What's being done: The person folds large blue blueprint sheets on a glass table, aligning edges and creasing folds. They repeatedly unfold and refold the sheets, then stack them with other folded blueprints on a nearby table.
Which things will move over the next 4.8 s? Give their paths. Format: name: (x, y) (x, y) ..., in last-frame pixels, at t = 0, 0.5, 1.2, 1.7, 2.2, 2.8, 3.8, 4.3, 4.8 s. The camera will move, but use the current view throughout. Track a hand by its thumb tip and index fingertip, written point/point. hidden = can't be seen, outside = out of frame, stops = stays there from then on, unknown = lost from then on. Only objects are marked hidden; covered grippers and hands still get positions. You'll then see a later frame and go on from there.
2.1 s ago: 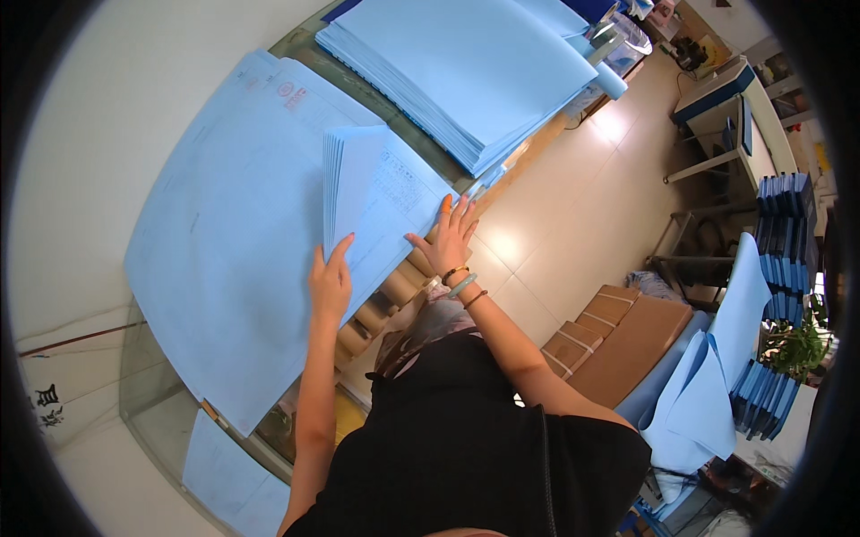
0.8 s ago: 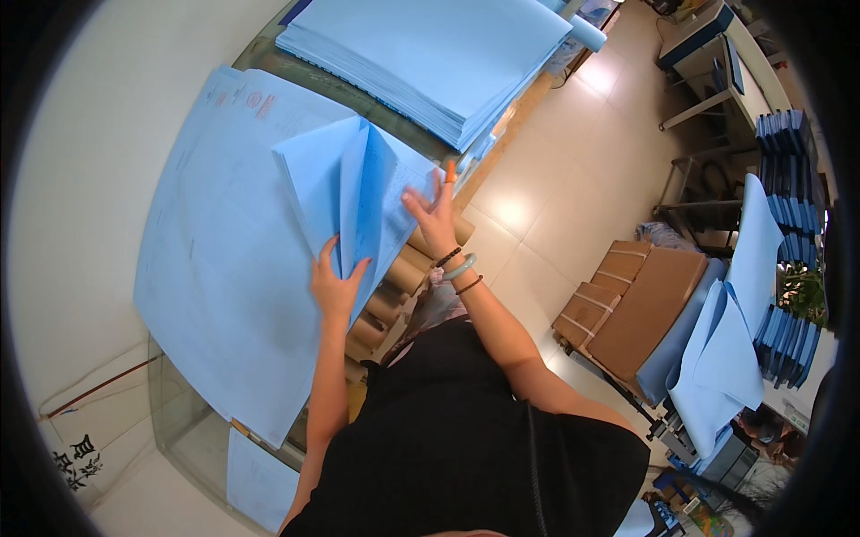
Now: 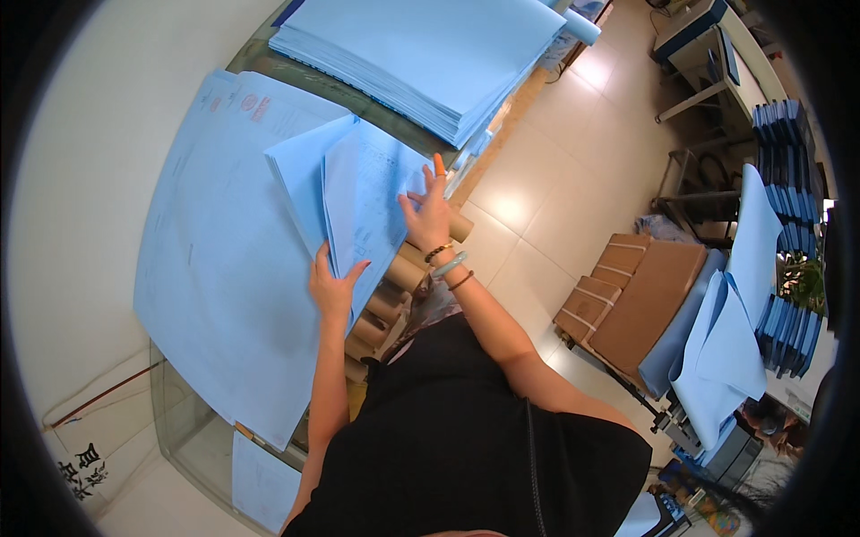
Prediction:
left hand: (364, 261)/(328, 242) (336, 257)/(322, 243) (329, 254)/(322, 237) (367, 260)/(346, 241) (369, 260)/(351, 239) (379, 273)/(348, 241) (378, 278)/(348, 243) (358, 264)/(345, 242) (369, 267)/(344, 241)
right hand: (403, 195)/(444, 160) (400, 199)/(437, 165) (407, 217)/(441, 175) (378, 206)/(399, 162) (387, 210)/(411, 177) (411, 192)/(444, 154) (401, 215)/(406, 193) (441, 182)/(451, 165) (429, 193)/(432, 173)

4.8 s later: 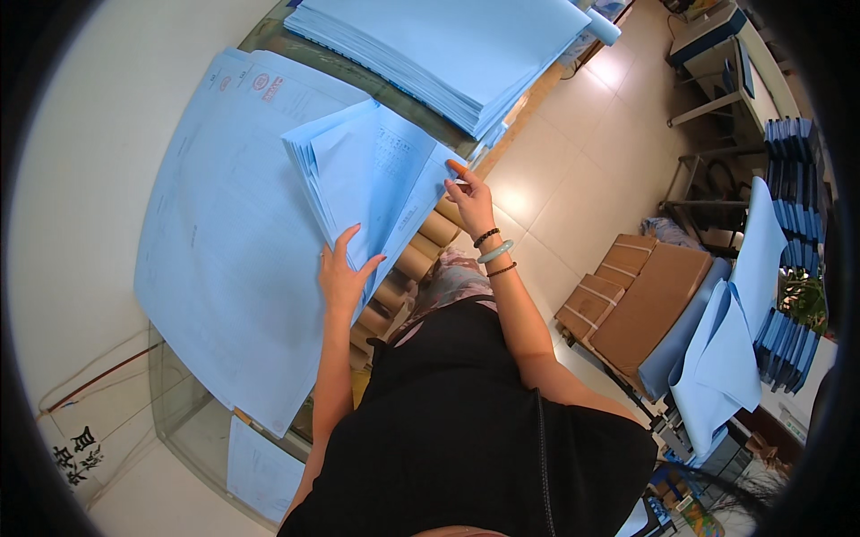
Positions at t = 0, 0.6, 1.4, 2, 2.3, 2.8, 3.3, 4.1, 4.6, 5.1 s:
left hand: (380, 256)/(355, 228) (360, 252)/(352, 231) (358, 246)/(348, 234) (353, 244)/(344, 233) (354, 245)/(344, 234) (351, 245)/(340, 234) (351, 246)/(341, 233) (376, 258)/(345, 226) (378, 273)/(359, 244) (388, 273)/(359, 237)
right hand: (445, 183)/(448, 163) (430, 198)/(453, 167) (416, 195)/(438, 165) (415, 210)/(414, 189) (433, 194)/(442, 166) (409, 214)/(401, 200) (411, 206)/(396, 185) (478, 174)/(481, 149) (485, 172)/(484, 153) (395, 209)/(411, 189)

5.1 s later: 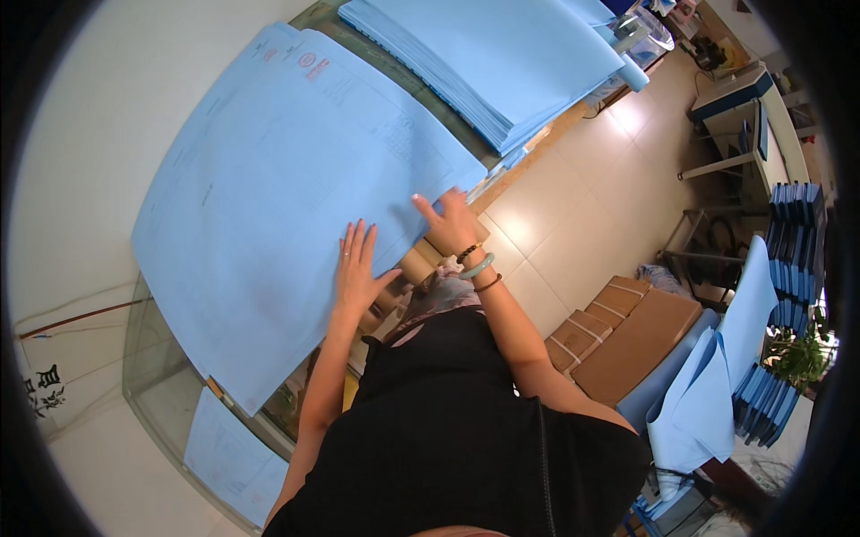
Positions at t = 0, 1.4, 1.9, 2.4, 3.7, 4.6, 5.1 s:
stack of large blue blueprint sheets: (286, 205) (285, 209) outside stops
stack of blue blueprints with dense text: (234, 456) (234, 456) (234, 456) (234, 456) (234, 456) (318, 523) (315, 521)
left hand: (394, 267)/(374, 227) (370, 257)/(362, 236) (402, 281)/(392, 253) (378, 422)/(353, 425) (426, 514)/(432, 523) (418, 516)/(426, 520) (349, 498)/(340, 500)
right hand: (414, 206)/(432, 191) (402, 209)/(396, 212) (400, 300)/(402, 302) (368, 351)/(367, 347) (284, 441)/(264, 428) (290, 448)/(288, 441) (298, 474)/(298, 468)

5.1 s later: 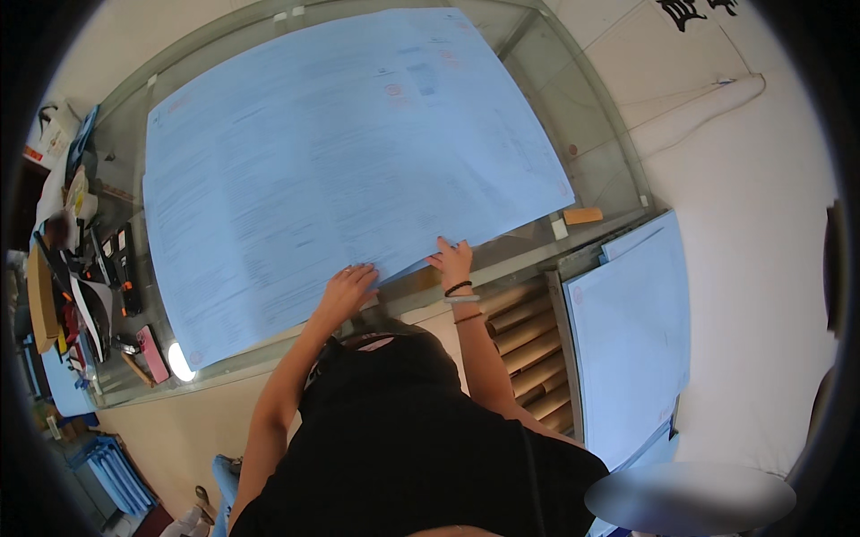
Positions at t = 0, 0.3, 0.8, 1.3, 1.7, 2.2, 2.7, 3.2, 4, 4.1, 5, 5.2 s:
stack of blue blueprints with dense text: (322, 175) (326, 176) (312, 187) (311, 192) (309, 188) stops
left hand: (375, 291)/(374, 273) (376, 284)/(374, 274) (365, 303)/(367, 295) (401, 293)/(407, 260) (393, 284)/(409, 261) (397, 284)/(409, 257) (393, 278)/(403, 251) (395, 276)/(394, 246) (404, 292)/(401, 255) (402, 293)/(400, 256) (393, 272)/(400, 249) (392, 275)/(405, 253)
right hand: (439, 237)/(442, 239) (438, 238)/(441, 238) (455, 260)/(472, 251) (427, 263)/(445, 242) (429, 261)/(442, 247) (419, 263)/(441, 247) (438, 259)/(457, 245) (447, 259)/(474, 249) (426, 265)/(450, 247) (442, 260)/(470, 249) (449, 256)/(483, 247) (429, 266)/(448, 247)

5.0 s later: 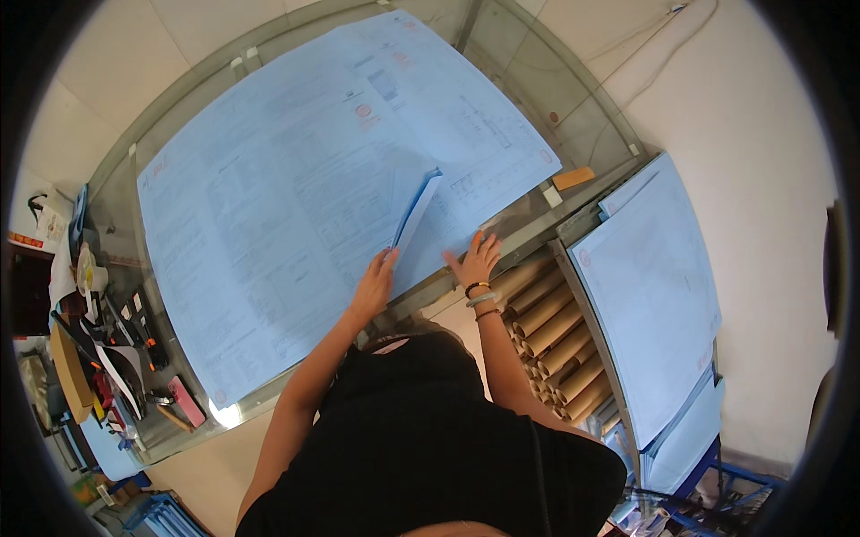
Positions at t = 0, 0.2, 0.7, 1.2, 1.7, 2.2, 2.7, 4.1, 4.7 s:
stack of blue blueprints with dense text: (294, 215) (296, 210) (295, 211) (296, 210) (298, 209) (296, 203) (253, 199) (208, 234) (211, 238)
blue blueprint sheet with floor plan: hidden hidden hidden hidden hidden (437, 214) (338, 198) (475, 262) (460, 252)
left hand: (395, 275)/(396, 252) (394, 278)/(402, 254) (394, 276)/(402, 254) (394, 276)/(405, 252) (393, 278)/(404, 256) (378, 264)/(402, 233) (272, 212)/(296, 165) (144, 238)/(129, 215) (150, 237)/(133, 214)
right hand: (448, 248)/(480, 231) (431, 262)/(446, 240) (429, 263)/(443, 240) (425, 259)/(429, 247) (428, 259)/(450, 242) (405, 244)/(404, 245) (339, 177)/(340, 188) (546, 262)/(542, 243) (608, 251)/(592, 228)

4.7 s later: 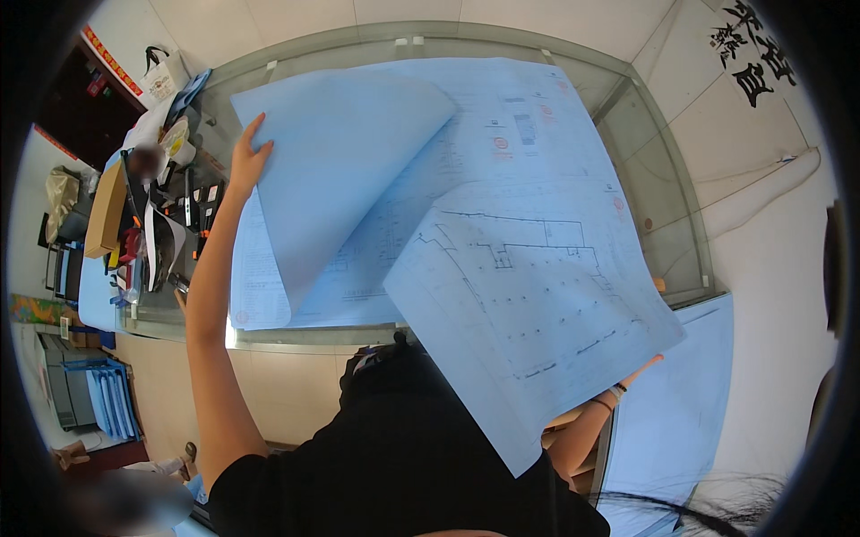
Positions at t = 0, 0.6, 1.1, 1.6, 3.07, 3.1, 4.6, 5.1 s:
stack of blue blueprints with dense text: (325, 177) (325, 176) (325, 176) (328, 175) (382, 188) (382, 187) (413, 199) (413, 195)
blue blueprint sheet with floor plan: (531, 302) (561, 295) (567, 276) (558, 273) hidden hidden hidden hidden
left hand: (270, 143)/(264, 115) (272, 144)/(266, 114) (271, 147)/(266, 117) (273, 142)/(268, 113) (467, 271)/(487, 262) (467, 274)/(487, 263) (470, 279)/(500, 268) (458, 303)/(490, 292)
right hand: (652, 355)/(648, 330) (660, 336)/(664, 332) (658, 332)/(659, 327) (644, 324)/(646, 318) (458, 280)/(461, 276) (457, 280)/(460, 276) (455, 292)/(457, 277) (506, 303)/(550, 293)

